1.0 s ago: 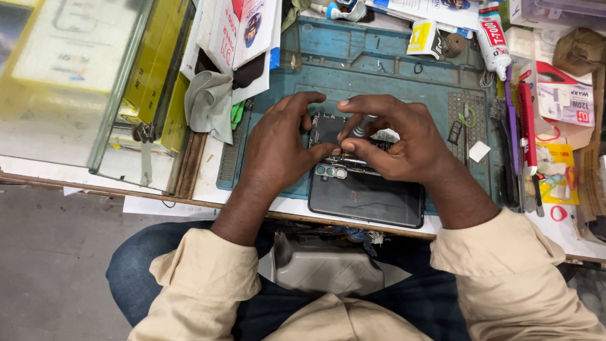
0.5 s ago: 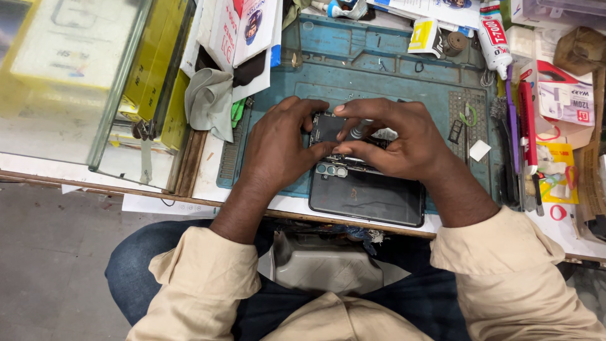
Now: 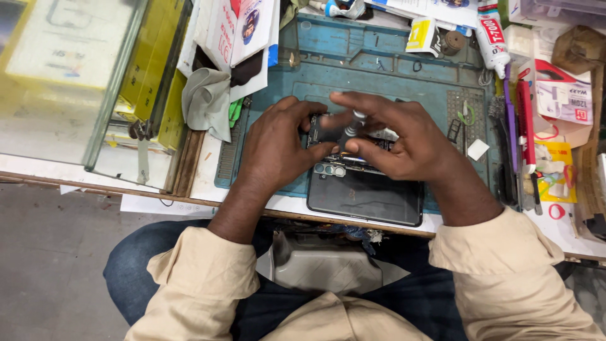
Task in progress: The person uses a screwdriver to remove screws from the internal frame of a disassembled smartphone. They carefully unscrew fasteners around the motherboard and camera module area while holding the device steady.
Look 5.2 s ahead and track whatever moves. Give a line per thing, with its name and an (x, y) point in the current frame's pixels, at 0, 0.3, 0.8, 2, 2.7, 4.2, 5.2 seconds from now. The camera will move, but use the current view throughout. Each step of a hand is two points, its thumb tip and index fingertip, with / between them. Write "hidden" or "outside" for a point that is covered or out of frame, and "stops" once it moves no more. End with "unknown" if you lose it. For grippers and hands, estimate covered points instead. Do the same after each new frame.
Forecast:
silver precision screwdriver: (354, 126) (355, 129) (352, 132) (352, 133) (364, 121) (388, 72) (375, 86)
left hand: (331, 152)/(323, 111) (331, 152)/(322, 112) (328, 151)/(322, 112) (325, 151)/(320, 112) (329, 152)/(320, 113) (337, 151)/(324, 109) (331, 128)/(327, 120)
right hand: (348, 147)/(341, 103) (349, 153)/(342, 110) (341, 158)/(334, 112) (342, 153)/(332, 112) (354, 144)/(350, 94) (367, 85)/(386, 49) (363, 91)/(381, 67)

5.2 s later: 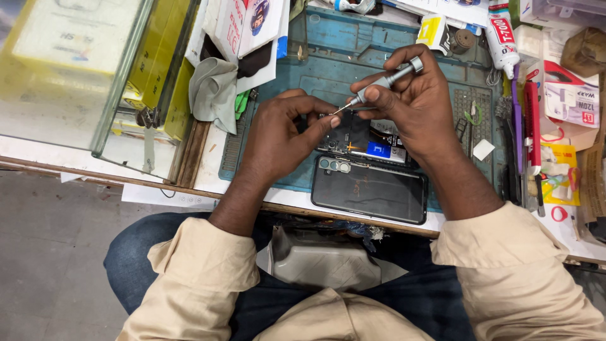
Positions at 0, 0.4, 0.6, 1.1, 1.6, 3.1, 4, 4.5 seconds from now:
silver precision screwdriver: (383, 83) (386, 82) (386, 82) (385, 83) (383, 85) (391, 60) (358, 79) (349, 80)
left hand: (336, 125)/(333, 116) (337, 125)/(333, 116) (337, 123)/(333, 116) (335, 121)/(331, 118) (333, 120)/(330, 116) (324, 126)/(319, 123) (315, 156)/(322, 142) (318, 157)/(321, 143)
right hand: (370, 87)/(389, 64) (373, 85)/(394, 61) (374, 85)/(395, 61) (373, 89)/(393, 61) (370, 95)/(390, 60) (378, 73)/(412, 22) (346, 95)/(352, 51) (328, 96)/(334, 43)

